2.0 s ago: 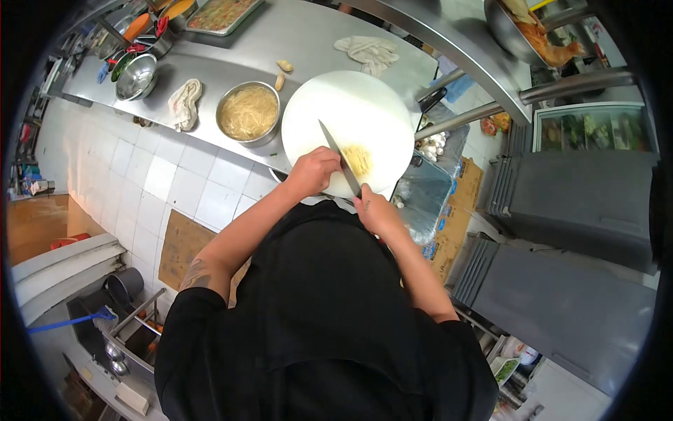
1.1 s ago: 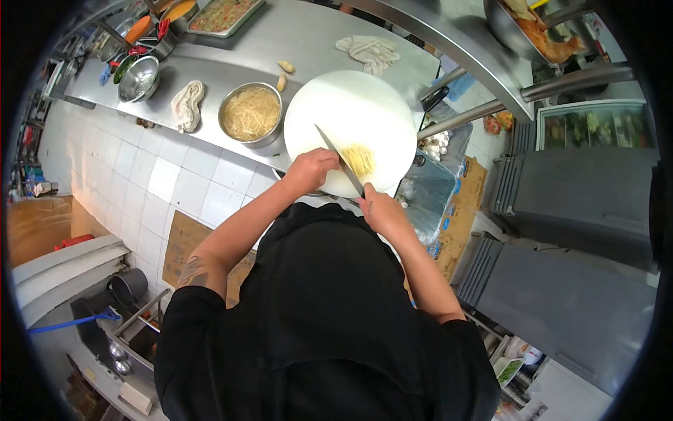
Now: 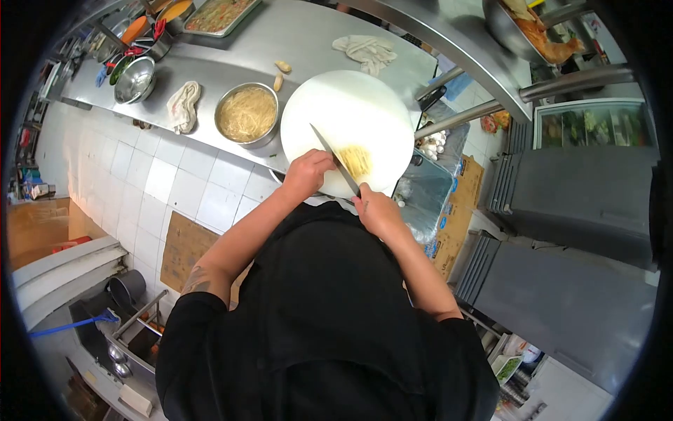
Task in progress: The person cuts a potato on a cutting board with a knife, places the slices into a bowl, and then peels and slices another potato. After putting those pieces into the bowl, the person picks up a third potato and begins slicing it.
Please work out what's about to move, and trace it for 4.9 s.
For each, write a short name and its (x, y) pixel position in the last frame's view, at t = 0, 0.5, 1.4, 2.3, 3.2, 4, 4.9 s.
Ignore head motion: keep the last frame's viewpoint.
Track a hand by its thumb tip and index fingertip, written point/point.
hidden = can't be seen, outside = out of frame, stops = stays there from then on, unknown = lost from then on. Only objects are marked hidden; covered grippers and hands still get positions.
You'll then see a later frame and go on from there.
chef's knife with red handle: (340, 165) (339, 164) (336, 165) (336, 168) (336, 170) (356, 172) (435, 218)
left hand: (322, 168)/(331, 167) (319, 169)/(331, 167) (319, 170)/(329, 168) (316, 173)/(326, 171) (316, 177)/(325, 174) (345, 202)/(359, 182) (337, 168)/(364, 174)
right hand: (355, 198)/(364, 197) (354, 198)/(363, 196) (351, 197)/(360, 196) (348, 201)/(358, 199) (351, 202)/(361, 201) (375, 207)/(384, 193) (438, 260)/(449, 254)

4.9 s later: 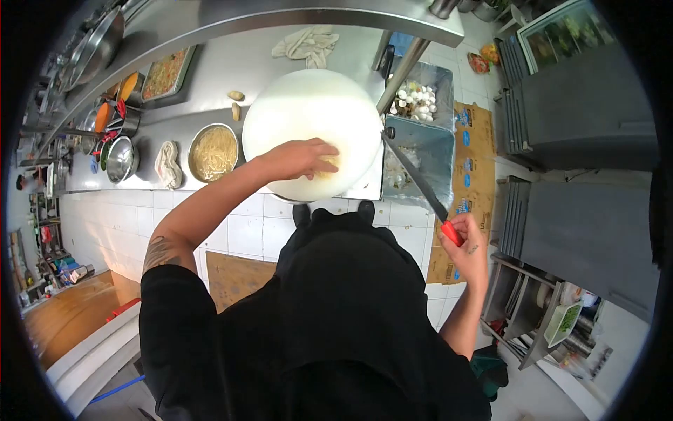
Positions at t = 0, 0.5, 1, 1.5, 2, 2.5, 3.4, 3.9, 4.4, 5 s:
chef's knife with red handle: (424, 189) (403, 181) (362, 167) (352, 158) (363, 160) (365, 162) (365, 162) (365, 161) (365, 165) (369, 161)
bunch of thin yellow potato strips: (327, 158) (304, 140) (254, 127) (211, 143) hidden hidden hidden hidden hidden hidden
left hand: (308, 172)/(335, 169) (309, 147)/(314, 137) (249, 127)/(255, 115) (211, 143)/(206, 135) (229, 156)/(226, 135) (222, 155)/(225, 136) (219, 163)/(224, 154) (221, 163)/(224, 146) (207, 164)/(211, 157) (201, 152)/(201, 147)
right hand: (440, 234)/(452, 224) (425, 216)/(433, 206) (383, 203)/(392, 192) (375, 199)/(383, 186) (386, 197)/(393, 185) (386, 201)/(394, 189) (385, 201)/(393, 188) (388, 200)/(395, 189) (387, 202)/(393, 191) (383, 195)/(386, 190)

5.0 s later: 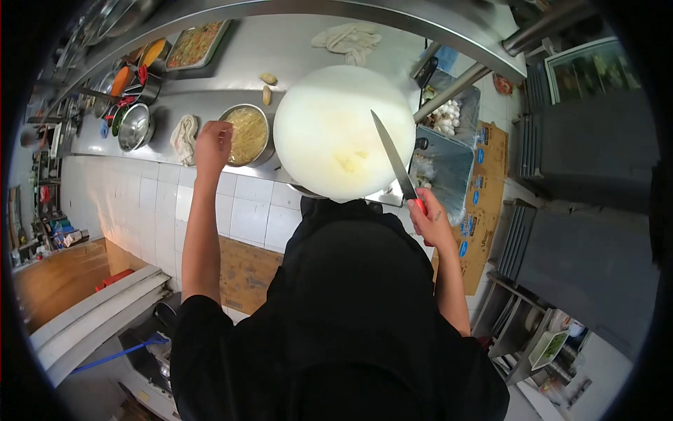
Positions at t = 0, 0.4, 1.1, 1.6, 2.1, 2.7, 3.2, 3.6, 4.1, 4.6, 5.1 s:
chef's knife with red handle: (400, 168) (402, 187) (386, 194) (342, 193) (275, 163) (286, 154) (285, 150) (354, 146) (392, 202) (395, 196) (391, 167)
few leftover potato strips: (348, 162) (348, 162) (342, 166) (318, 154) (242, 124) (247, 117) hidden hidden hidden hidden hidden
left hand: (227, 131)/(228, 126) (230, 128)/(229, 122) (340, 175)/(335, 153) (311, 161)/(313, 144) (264, 158)/(249, 125) (266, 142)/(250, 116) (270, 148)/(253, 128) (257, 154)/(251, 141) (246, 110)/(250, 105) (287, 99)/(292, 87) (281, 92)/(283, 79)
right hand: (409, 204)/(411, 198) (414, 211)/(414, 215) (398, 211)/(400, 217) (350, 212)/(355, 221) (281, 177)/(294, 180) (295, 167)/(308, 171) (293, 161)/(302, 159) (368, 181)/(373, 174) (387, 237)/(388, 245) (387, 233)/(391, 231) (404, 199)/(409, 195)

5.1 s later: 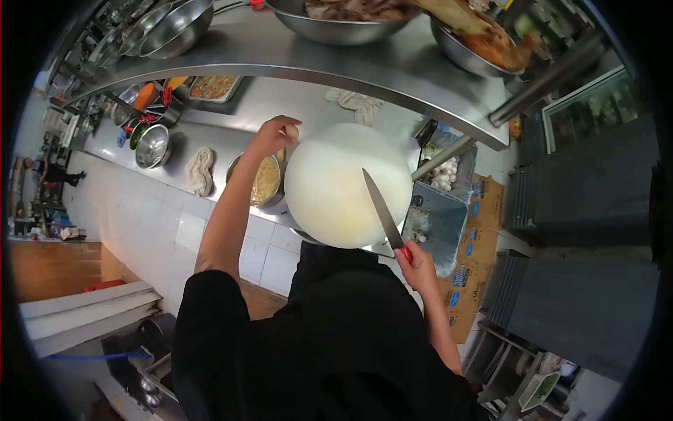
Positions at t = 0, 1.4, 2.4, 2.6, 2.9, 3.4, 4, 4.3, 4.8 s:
chef's knife with red handle: (387, 221) (359, 217) (358, 216) (358, 218) (359, 219) (353, 215) stops
small peeled potato piece: (281, 155) (348, 216) stops
left hand: (295, 142)/(297, 131) (341, 220)/(345, 219) (338, 218)/(346, 218) stops
right hand: (397, 251)/(402, 248) (382, 252)/(385, 246) (378, 245)/(383, 241) (380, 249)/(386, 244) (379, 250)/(385, 245) (375, 246)/(382, 241) (373, 246)/(379, 240) (372, 246)/(378, 240) (368, 242)/(375, 238)

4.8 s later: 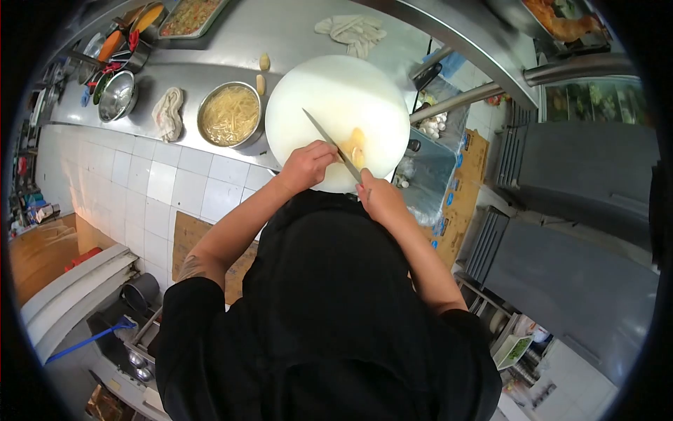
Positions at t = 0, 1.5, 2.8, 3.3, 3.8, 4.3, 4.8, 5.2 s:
chef's knife with red handle: (341, 153) (343, 158) (339, 157) (346, 166) (350, 169) (341, 161) (340, 163) (346, 167)
right hand: (360, 187)/(368, 183) (367, 195)/(374, 190) (359, 192)/(367, 188) (368, 203)/(376, 200) (371, 209)/(381, 205) (360, 197)/(368, 195) (359, 198)/(367, 195) (366, 205)/(375, 203)

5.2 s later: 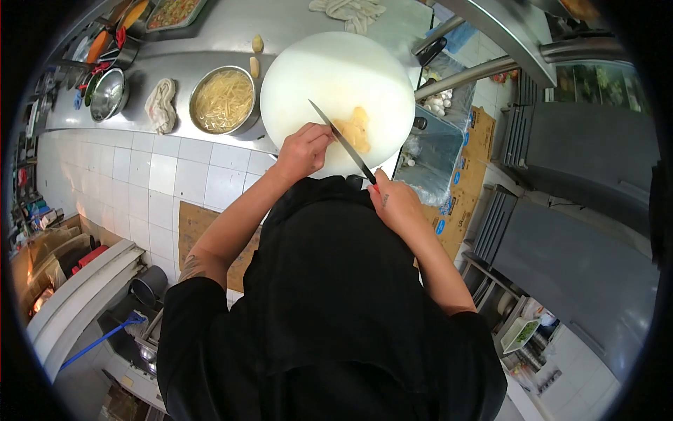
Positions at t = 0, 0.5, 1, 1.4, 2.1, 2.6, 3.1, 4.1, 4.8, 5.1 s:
chef's knife with red handle: (348, 148) (351, 153) (345, 146) (368, 159) (370, 165) (381, 91) (383, 99) stops
left hand: (324, 142)/(331, 140) (322, 143)/(331, 141) (321, 144)/(331, 140) (321, 148)/(329, 139) (332, 155)/(340, 144) (327, 146)/(326, 139) (337, 152)/(344, 141) (329, 138)/(337, 128) (332, 143)/(350, 128) (332, 144)/(343, 131)
right hand: (371, 188)/(380, 185) (372, 194)/(382, 191) (364, 184)/(374, 181) (379, 189)/(382, 170) (384, 195)/(383, 175) (388, 134)/(395, 114) (358, 159)/(359, 152) (355, 146)/(358, 141) stops

